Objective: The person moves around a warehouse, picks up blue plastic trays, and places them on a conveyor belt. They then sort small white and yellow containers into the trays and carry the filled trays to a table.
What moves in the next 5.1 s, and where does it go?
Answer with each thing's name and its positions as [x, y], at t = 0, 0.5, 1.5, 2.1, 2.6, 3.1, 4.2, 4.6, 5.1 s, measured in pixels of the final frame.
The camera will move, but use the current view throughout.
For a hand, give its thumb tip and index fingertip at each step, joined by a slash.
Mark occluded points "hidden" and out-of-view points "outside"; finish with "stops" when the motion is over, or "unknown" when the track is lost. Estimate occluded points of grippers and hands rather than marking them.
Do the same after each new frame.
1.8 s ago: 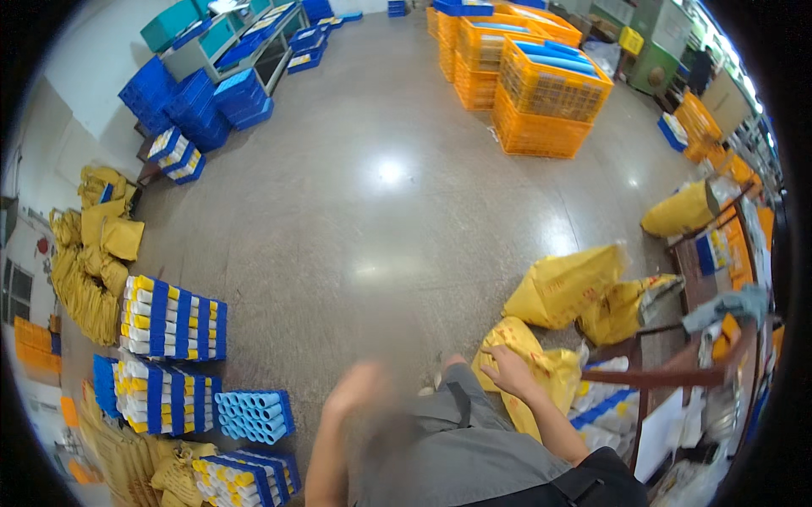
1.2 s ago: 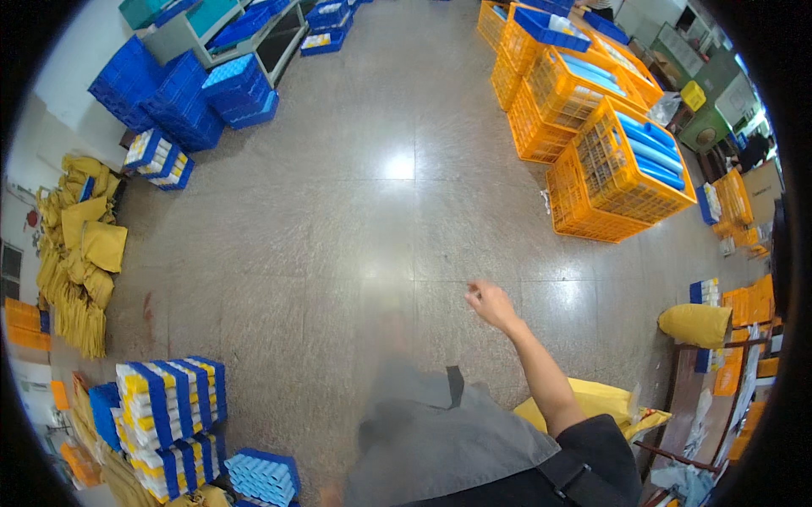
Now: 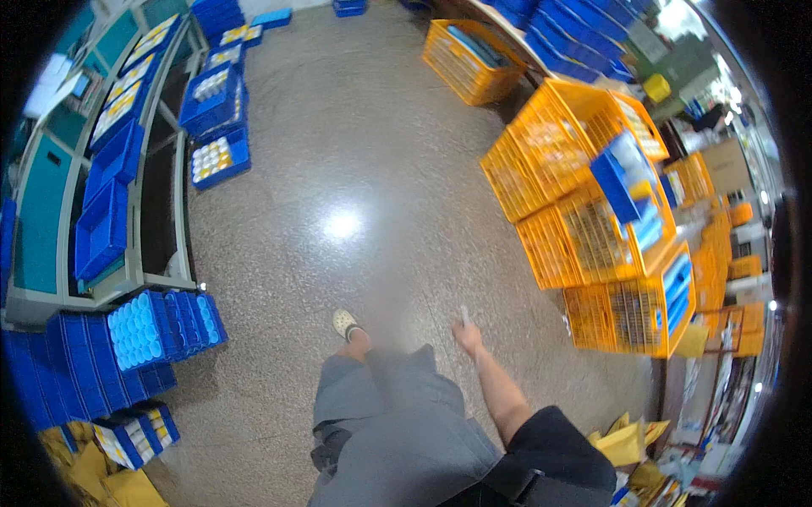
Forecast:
left hand: [333, 465]/[330, 469] [153, 242]/[132, 232] [162, 168]/[164, 164] [363, 126]/[371, 126] [511, 291]/[513, 297] [554, 370]/[551, 366] [589, 499]/[589, 495] outside outside
right hand: [455, 323]/[458, 324] [351, 242]/[362, 243] [219, 152]/[229, 154] [369, 182]/[371, 190] [394, 329]/[387, 330] [512, 441]/[505, 440] outside outside outside

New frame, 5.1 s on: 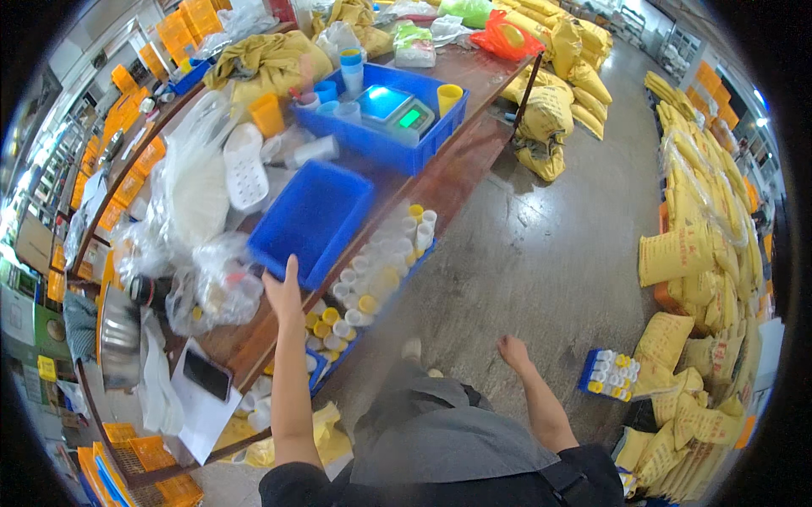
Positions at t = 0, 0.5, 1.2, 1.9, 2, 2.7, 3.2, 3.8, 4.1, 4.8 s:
small blue plastic tray: [310, 223] [440, 242] [570, 178] [392, 462] [371, 483] outside outside hidden hidden hidden
left hand: [292, 259]/[277, 258] [378, 289]/[355, 261] [470, 293]/[457, 296] [465, 491]/[469, 490] outside outside outside outside unknown
right hand: [497, 343]/[504, 340] [483, 280]/[459, 252] [561, 164]/[556, 158] [449, 329]/[454, 321] [433, 360]/[438, 350] outside outside unknown

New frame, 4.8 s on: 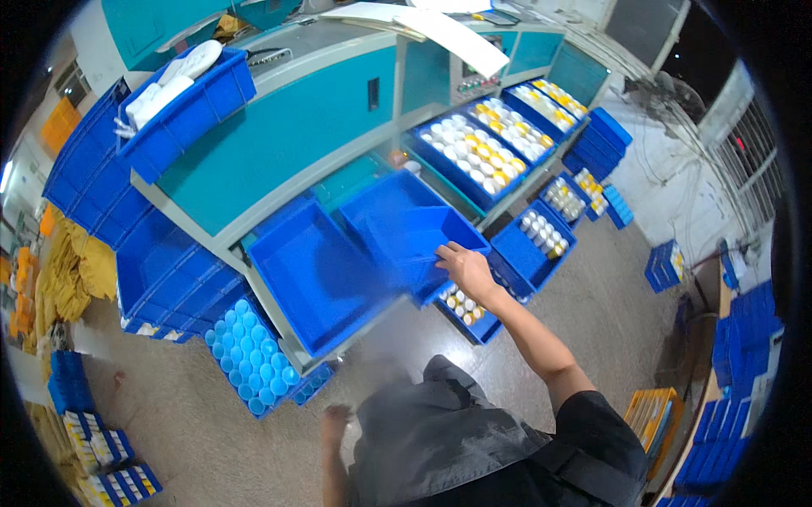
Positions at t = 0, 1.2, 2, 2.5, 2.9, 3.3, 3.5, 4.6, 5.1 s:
small blue plastic tray: [425, 251] [355, 173] hidden hidden hidden hidden hidden hidden hidden
left hand: [345, 408]/[348, 411] [456, 300]/[455, 303] [380, 268]/[346, 271] [490, 187]/[473, 177] stops
right hand: [441, 266]/[441, 257] [362, 188]/[357, 176] [526, 293]/[530, 289] [545, 233]/[543, 231] [500, 139]/[501, 135] [454, 107]/[466, 107] [456, 106]/[464, 111] [473, 84]/[474, 72] [477, 81]/[478, 70]

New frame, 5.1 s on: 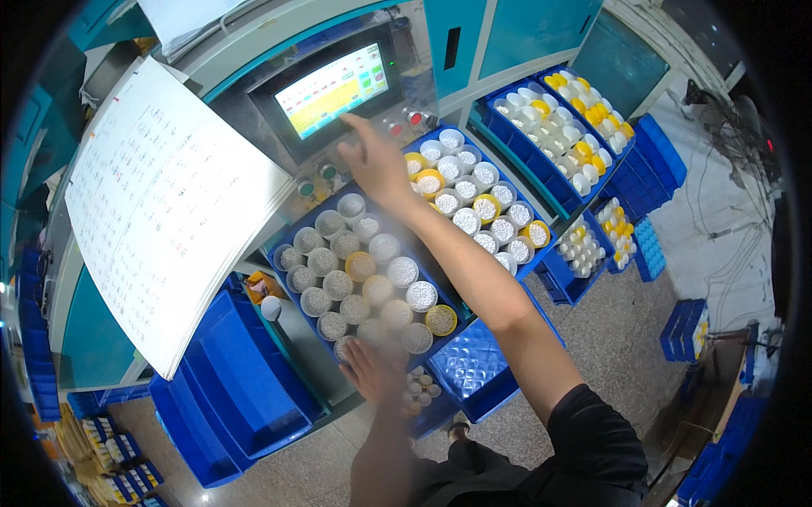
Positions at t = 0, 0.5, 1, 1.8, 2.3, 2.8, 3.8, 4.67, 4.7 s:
stack of white paper sheets with handwriting: [165, 209] [165, 209] [155, 204] [100, 202] stops
right hand: [345, 149]/[350, 117] [348, 138]/[350, 106] [227, 239]/[200, 218] [414, 337]/[415, 304] [422, 338]/[426, 309] [357, 273]/[357, 239] [354, 272]/[356, 242] [357, 265]/[357, 267] [355, 263]/[355, 266]

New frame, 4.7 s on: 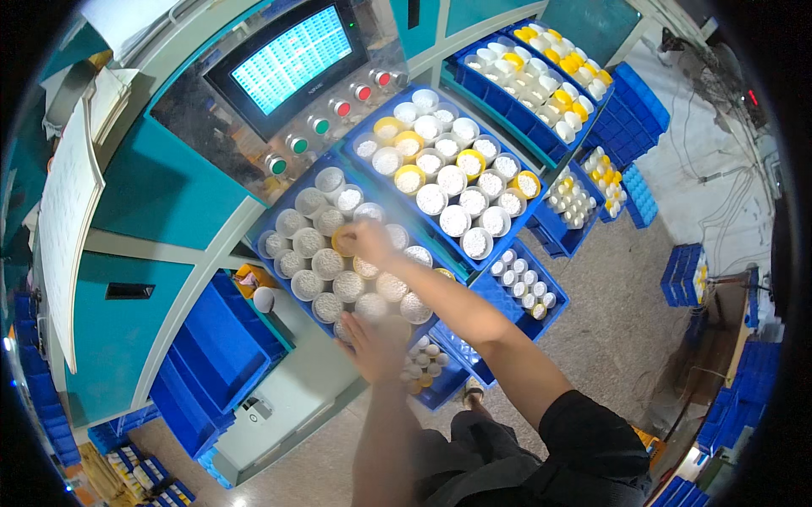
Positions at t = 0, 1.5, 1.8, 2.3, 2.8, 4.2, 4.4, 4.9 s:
pair of white and yellow cups: [428, 295] [428, 295] [428, 295] [428, 295] [428, 295] [431, 290] [446, 280] [428, 277]
right hand: [342, 239]/[342, 242] [420, 132]/[414, 137] [374, 102]/[367, 104] [432, 300]/[445, 298] [372, 210]/[373, 191] [423, 312]/[427, 303] [441, 300]/[448, 287] [424, 286]/[434, 283]

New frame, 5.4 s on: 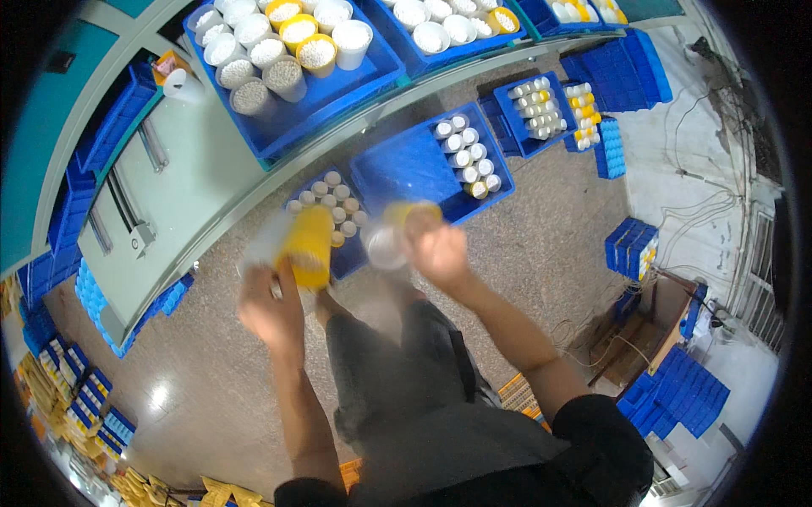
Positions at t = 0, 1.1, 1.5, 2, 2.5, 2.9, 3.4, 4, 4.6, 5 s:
pair of white and yellow cups: [292, 245] [339, 253] stops
pair of white and yellow cups: [398, 233] [370, 253] [366, 245] [362, 235] stops
pair of white cups: [445, 34] [445, 34] [445, 34] [439, 33] [447, 227] [358, 314] [343, 276] [346, 263] [356, 258] [356, 258]
pair of white and yellow cups: [494, 23] [494, 23] [494, 23] [479, 22] [523, 85] [401, 288] [370, 252] [369, 246] [381, 241] [381, 241]
left hand: [284, 262]/[280, 277] [335, 251]/[336, 255] [430, 78]/[417, 65] [433, 29]/[431, 33] [439, 228]/[430, 238] [363, 317]/[363, 322] [350, 277]/[351, 280] [349, 263]/[349, 266] [410, 307]/[414, 308] [447, 145]/[432, 139]
right hand: [401, 230]/[414, 228] [366, 262]/[368, 258] [477, 120]/[479, 114] [480, 22]/[487, 21] [541, 87]/[557, 94] [414, 279]/[419, 276] [376, 249]/[381, 245] [371, 247]/[376, 242] [520, 224]/[518, 219] [554, 167]/[548, 162]

